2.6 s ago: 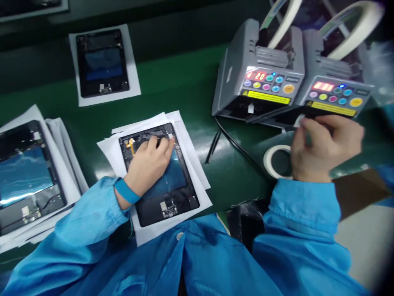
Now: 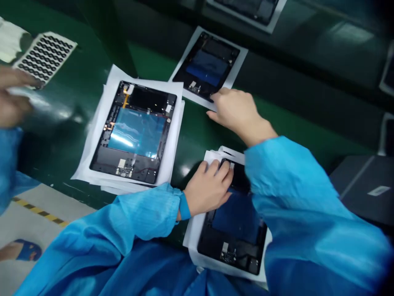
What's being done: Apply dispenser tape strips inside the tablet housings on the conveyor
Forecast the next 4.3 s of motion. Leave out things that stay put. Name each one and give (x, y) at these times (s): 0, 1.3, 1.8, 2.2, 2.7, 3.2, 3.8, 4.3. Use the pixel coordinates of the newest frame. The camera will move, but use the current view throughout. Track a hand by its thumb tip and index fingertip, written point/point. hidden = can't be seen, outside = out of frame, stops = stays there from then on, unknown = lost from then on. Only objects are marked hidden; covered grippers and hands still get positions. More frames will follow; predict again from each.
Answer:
black tablet housing on white paper: (208, 66) (238, 204) (250, 203) stops
small white tape strip: hidden (364, 260) (381, 235) (283, 187) (278, 198) (276, 203) (282, 204) (286, 199)
left hand: (232, 193)/(234, 170) (237, 204)/(240, 175) (272, 208)/(277, 196) (285, 194)/(271, 190) (279, 188)/(271, 188) (281, 190)/(272, 190) (283, 192)/(275, 191) (287, 191)/(281, 189)
right hand: (213, 114)/(216, 105) (375, 275)/outside outside (296, 193)/(296, 188) (285, 200)/(284, 187) (280, 202)/(283, 189) (283, 202)/(286, 190) (286, 200)/(285, 186)

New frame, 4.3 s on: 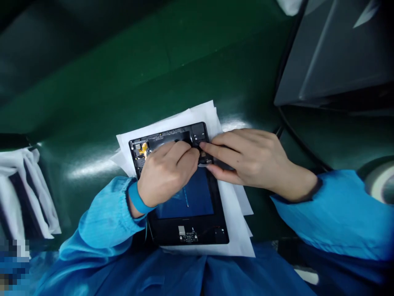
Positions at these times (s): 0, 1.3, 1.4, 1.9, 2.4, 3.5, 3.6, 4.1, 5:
small white tape strip: (204, 165) (199, 149) (200, 148) (200, 148) (198, 149) (197, 142) (197, 142) (197, 142) hidden
small white tape strip: hidden hidden hidden hidden hidden hidden hidden outside (123, 160)
left hand: (197, 156)/(196, 155) (194, 166)/(196, 158) (193, 166)/(196, 160) (192, 166)/(196, 160) (192, 166)/(196, 159) (195, 145)/(189, 150) (195, 142)/(188, 150) (177, 170)/(177, 169) (149, 182)/(147, 160)
right hand: (208, 163)/(202, 146) (208, 151)/(203, 143) (208, 152)/(203, 144) (207, 152)/(204, 146) (206, 154)/(205, 153) (230, 179)/(224, 169) (268, 182)/(266, 172) outside (147, 154)/(140, 149)

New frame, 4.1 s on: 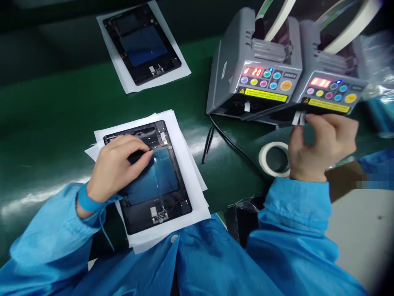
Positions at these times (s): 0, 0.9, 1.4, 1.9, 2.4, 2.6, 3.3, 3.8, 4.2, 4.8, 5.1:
black tablet housing on white paper: (149, 177) (149, 177) (149, 177) (149, 177) (149, 177) (149, 177) (156, 188) (153, 189) (134, 192) (25, 208) (11, 202)
black tablet housing on white paper: (142, 45) (142, 45) (142, 45) (142, 45) (142, 45) (142, 45) (142, 45) (142, 45) (142, 45) (87, 86) (123, 112)
small white tape strip: (163, 136) hidden hidden hidden hidden hidden hidden hidden (153, 149) (45, 166) (36, 154)
small white tape strip: (297, 118) (113, 147) (119, 146) (123, 145) (125, 149) (127, 149) (128, 147) (129, 140) (109, 143) outside outside
left hand: (149, 150)/(149, 151) (124, 173)/(124, 153) (121, 171)/(123, 153) (121, 171)/(123, 153) (122, 173)/(122, 154) (121, 173)/(121, 155) (95, 197)/(95, 175) (123, 187)/(126, 177) (102, 194)/(103, 188) outside (63, 263)/(70, 243)
right hand: (296, 126)/(301, 115) (124, 146)/(118, 142) (128, 146)/(120, 142) (125, 148)/(122, 144) (124, 151)/(121, 147) (124, 151)/(120, 148) (132, 163)/(120, 156) (140, 150)/(133, 149) (140, 142)/(122, 134) (89, 121)/(86, 110) (118, 145)/(119, 141)

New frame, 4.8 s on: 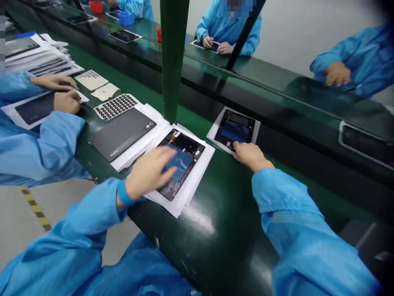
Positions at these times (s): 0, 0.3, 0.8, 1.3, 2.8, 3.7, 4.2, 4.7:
black tablet housing on white paper: (177, 163) (186, 150) stops
black tablet housing on white paper: (235, 132) (251, 166) (267, 249) (263, 255) stops
small white tape strip: (198, 153) (202, 144) stops
small white tape strip: (176, 134) (181, 125) stops
small white tape strip: outside outside outside outside (319, 257) (323, 268) (304, 262) (302, 261)
left hand: (177, 166)/(180, 154) (224, 238)/(231, 230) (234, 284)/(234, 281) outside/(249, 294) (290, 242)/(284, 239) (304, 250)/(295, 248) (296, 243)/(295, 248) (303, 250)/(292, 249)
right hand: (232, 154)/(237, 148) (264, 196)/(265, 194) outside outside (329, 271)/(317, 258) (332, 275)/(324, 261) (312, 266)/(304, 254) (311, 264)/(303, 252)

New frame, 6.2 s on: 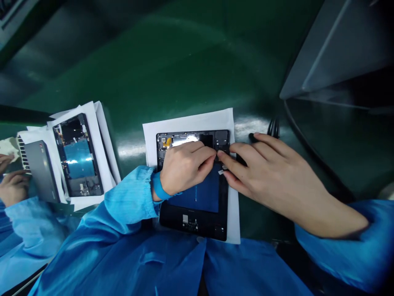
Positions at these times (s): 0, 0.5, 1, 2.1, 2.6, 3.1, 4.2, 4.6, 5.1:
small white tape strip: (222, 172) (224, 171) (226, 173) (240, 170) (231, 165) (224, 152) (221, 150) (219, 150) (214, 149)
left hand: (214, 156)/(213, 158) (209, 165)/(209, 157) (205, 168)/(208, 161) (208, 166)/(213, 158) (209, 166)/(212, 157) (209, 167)/(213, 155) (209, 167)/(212, 154) (208, 166)/(212, 153) (210, 161)/(219, 144)
right hand: (228, 169)/(221, 153) (225, 171)/(217, 158) (225, 171)/(214, 160) (241, 171)/(230, 161) (240, 173)/(226, 166) (227, 156)/(220, 149) (224, 157)/(220, 152) (224, 161)/(217, 148) unknown

